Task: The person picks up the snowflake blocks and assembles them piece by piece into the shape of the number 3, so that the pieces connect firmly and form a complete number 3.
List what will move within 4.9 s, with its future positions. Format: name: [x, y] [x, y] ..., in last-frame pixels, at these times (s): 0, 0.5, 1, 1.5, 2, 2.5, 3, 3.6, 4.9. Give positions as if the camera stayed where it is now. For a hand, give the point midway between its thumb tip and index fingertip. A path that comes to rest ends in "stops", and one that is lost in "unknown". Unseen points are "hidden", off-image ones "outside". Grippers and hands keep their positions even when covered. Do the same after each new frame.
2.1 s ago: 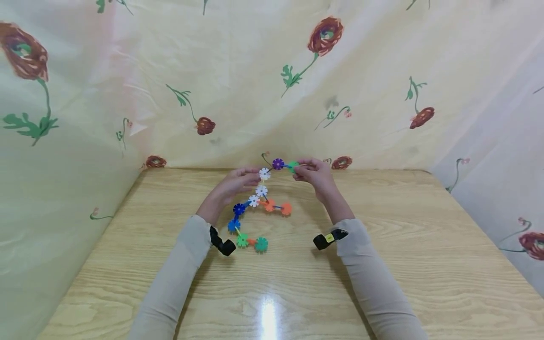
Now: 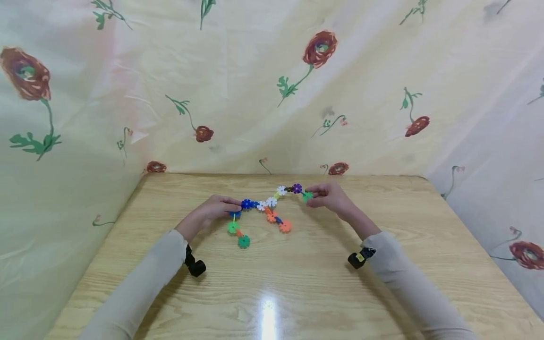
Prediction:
multicolored snowflake block assembly: [268, 206] [271, 209] [275, 210] [278, 211] [278, 210] [277, 211] [282, 210] [290, 209] [292, 211]
left hand: [250, 206] [253, 203] [254, 199] [257, 195] [247, 198] [241, 214] [248, 208] [260, 197] [258, 200]
right hand: [316, 196] [322, 215] [325, 229] [326, 236] [330, 219] [324, 218] [323, 226] [324, 241] [319, 226]

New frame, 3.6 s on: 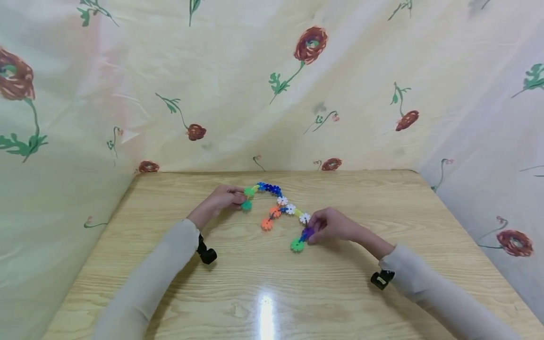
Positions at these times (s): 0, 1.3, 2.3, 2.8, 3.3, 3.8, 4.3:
left hand: [254, 194] [253, 197] [263, 193] stops
right hand: [319, 236] [314, 221] [310, 237] [307, 239] stops

